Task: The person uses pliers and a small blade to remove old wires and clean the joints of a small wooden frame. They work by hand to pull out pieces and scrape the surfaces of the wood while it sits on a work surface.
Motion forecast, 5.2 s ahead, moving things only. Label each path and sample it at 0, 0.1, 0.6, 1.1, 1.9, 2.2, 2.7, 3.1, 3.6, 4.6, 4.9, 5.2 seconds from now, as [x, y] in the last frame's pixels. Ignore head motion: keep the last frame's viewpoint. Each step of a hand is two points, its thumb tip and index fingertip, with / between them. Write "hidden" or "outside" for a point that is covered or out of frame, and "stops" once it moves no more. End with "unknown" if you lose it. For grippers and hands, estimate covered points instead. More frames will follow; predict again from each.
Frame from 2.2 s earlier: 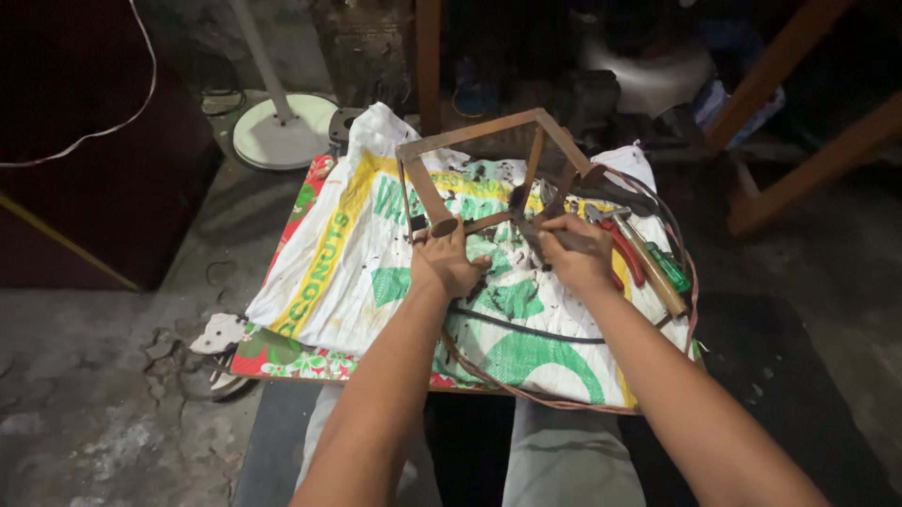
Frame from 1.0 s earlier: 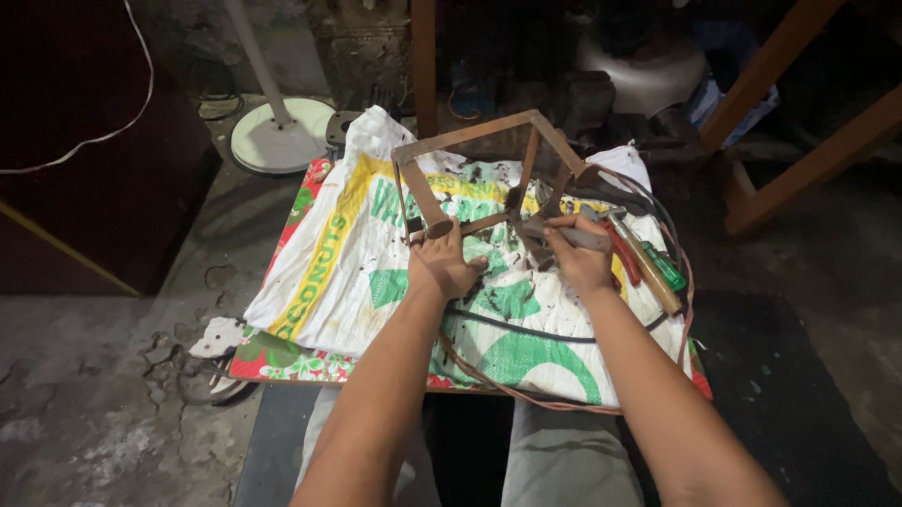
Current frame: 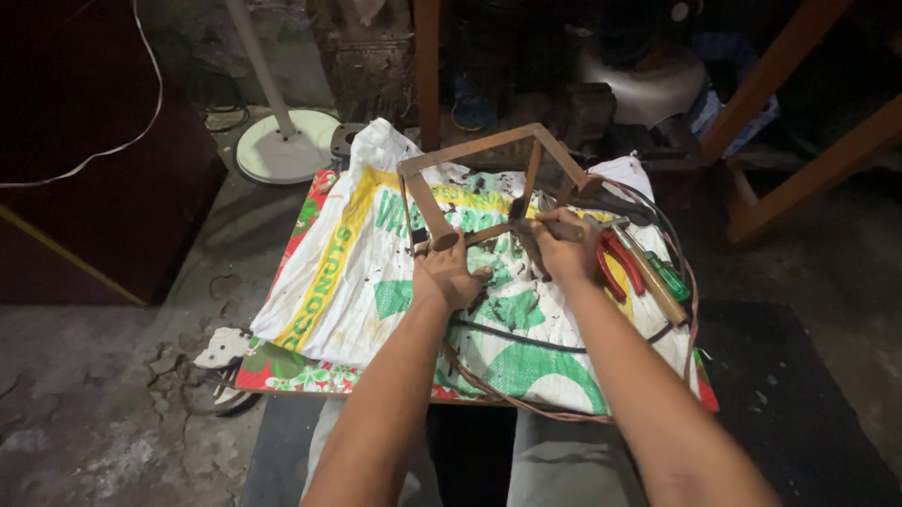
small gray blade: [552, 228] [551, 231] [558, 237] [556, 234] [553, 230] [551, 228] [553, 234] [554, 236] [560, 236] [570, 245] [570, 265] [595, 271]
right hand: [538, 227]/[543, 224] [535, 222]/[539, 221] [542, 231]/[544, 229] [542, 230]/[546, 226] [533, 223]/[542, 219] [532, 223]/[538, 219] [538, 229]/[541, 225] [536, 233]/[538, 226] [542, 228]/[545, 226] [552, 252]/[552, 236] [557, 272]/[547, 258] [577, 280]/[575, 263]

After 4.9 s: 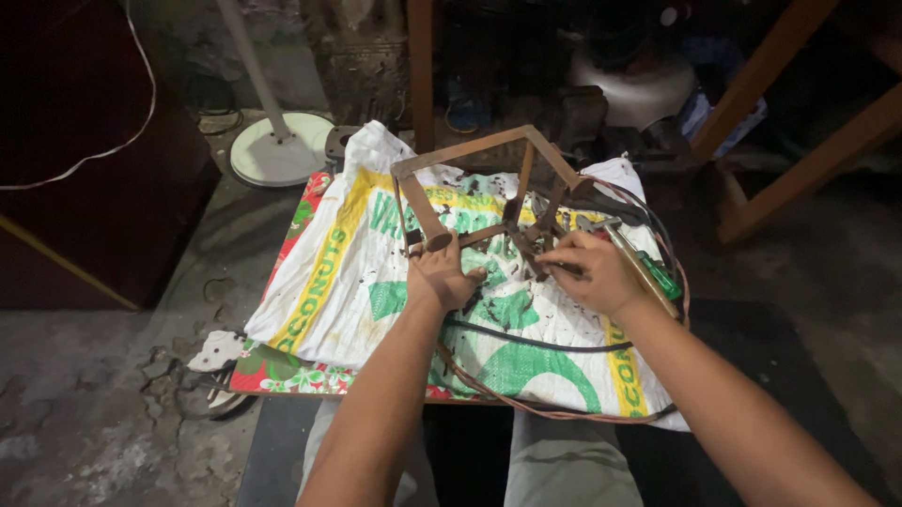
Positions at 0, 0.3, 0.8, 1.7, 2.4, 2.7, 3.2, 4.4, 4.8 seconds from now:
small gray blade: [561, 263] [586, 270] [553, 262] [537, 262] [523, 242] [539, 254] [532, 250] [520, 238] [528, 246]
right hand: [549, 271]/[539, 257] [568, 279]/[566, 262] [567, 294]/[539, 255] [546, 284]/[538, 267] [530, 264]/[522, 251] [551, 277]/[542, 263] [544, 275]/[536, 257] [532, 261]/[522, 244] [548, 277]/[537, 258]

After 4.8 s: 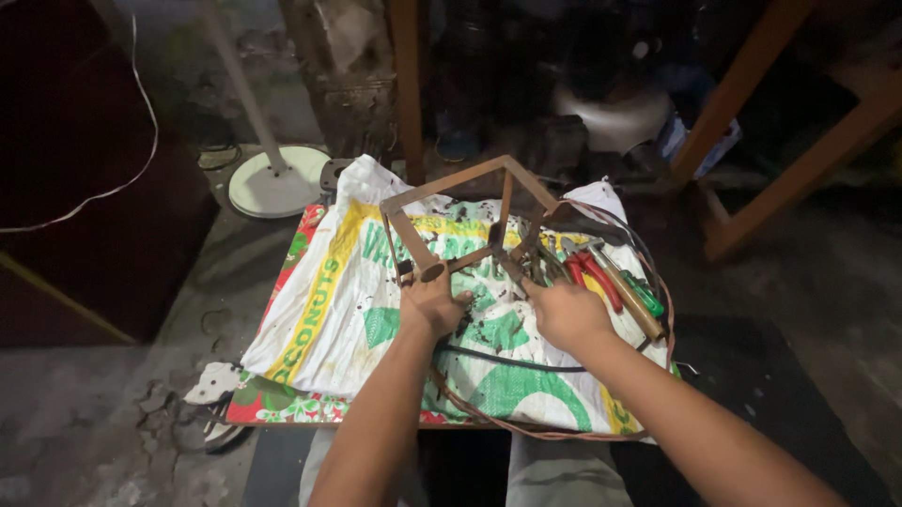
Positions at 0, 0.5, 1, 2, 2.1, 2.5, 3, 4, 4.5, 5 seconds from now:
small gray blade: [517, 275] [514, 272] [512, 273] [524, 281] [542, 292] [523, 286] [528, 290] [520, 285] [525, 269] [529, 277]
right hand: [537, 305]/[526, 285] [541, 303]/[517, 279] [534, 297]/[511, 278] [538, 301]/[530, 285] [545, 303]/[540, 290] [532, 297]/[524, 284] [551, 304]/[531, 297] [539, 303]/[520, 290] [541, 291]/[528, 266] [543, 291]/[539, 289]

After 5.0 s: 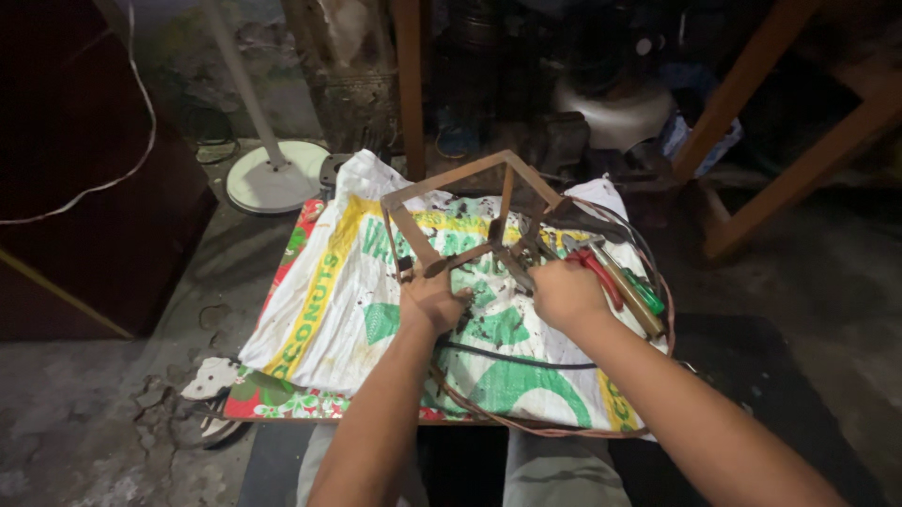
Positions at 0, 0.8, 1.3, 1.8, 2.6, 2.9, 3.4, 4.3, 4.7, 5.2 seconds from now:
small gray blade: [528, 273] [535, 274] [518, 274] [508, 267] [504, 266] [505, 273] [504, 261] [517, 247] [515, 235] [514, 238]
right hand: [542, 287]/[538, 286] [541, 281]/[545, 267] [517, 294]/[511, 268] [510, 284]/[506, 262] [508, 282]/[502, 269] [516, 292]/[503, 275] [509, 280]/[499, 261] [516, 255]/[518, 255] [522, 260]/[514, 228] [518, 271]/[512, 229]

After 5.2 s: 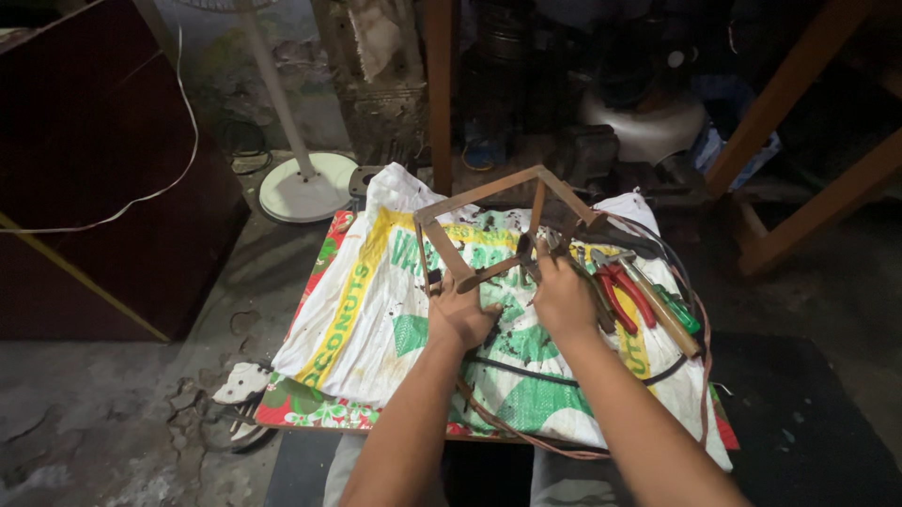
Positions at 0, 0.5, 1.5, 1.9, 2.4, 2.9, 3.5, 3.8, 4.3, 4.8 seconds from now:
right hand: [546, 283]/[541, 241] [547, 286]/[542, 242] [551, 280]/[540, 237] [542, 281]/[536, 252] [543, 272]/[540, 242] [547, 278]/[540, 241] [544, 270]/[539, 242] [535, 265]/[538, 248] [539, 260]/[532, 249] [552, 266]/[543, 259]

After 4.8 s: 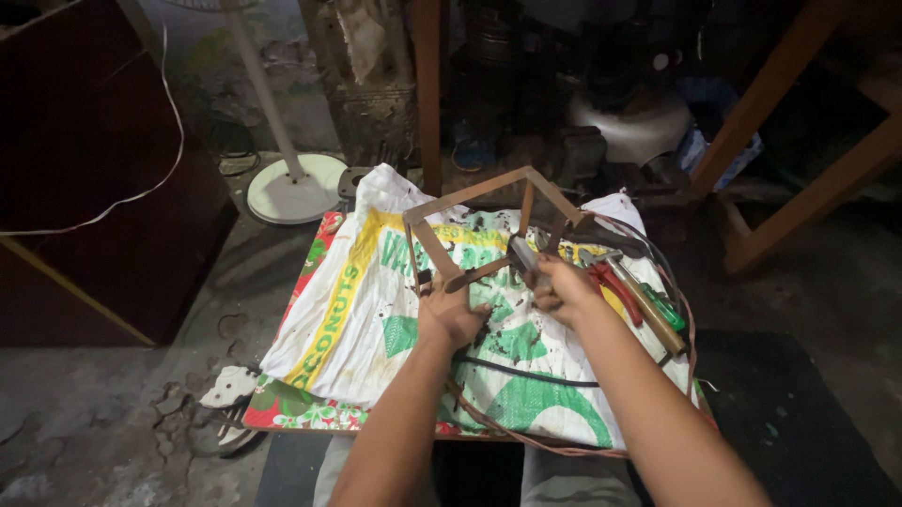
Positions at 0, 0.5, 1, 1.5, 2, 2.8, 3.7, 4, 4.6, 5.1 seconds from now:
small gray blade: [524, 256] [528, 264] [520, 259] [523, 261] [524, 263] [533, 259] [522, 271] [527, 264] [521, 276] [505, 267]
right hand: [540, 264]/[532, 257] [533, 267]/[527, 255] [522, 260]/[522, 251] [537, 262]/[524, 254] [531, 262]/[526, 257] [543, 263]/[539, 259] [541, 284]/[539, 278] [541, 274]/[531, 264] [530, 285]/[523, 274] [507, 270]/[501, 267]

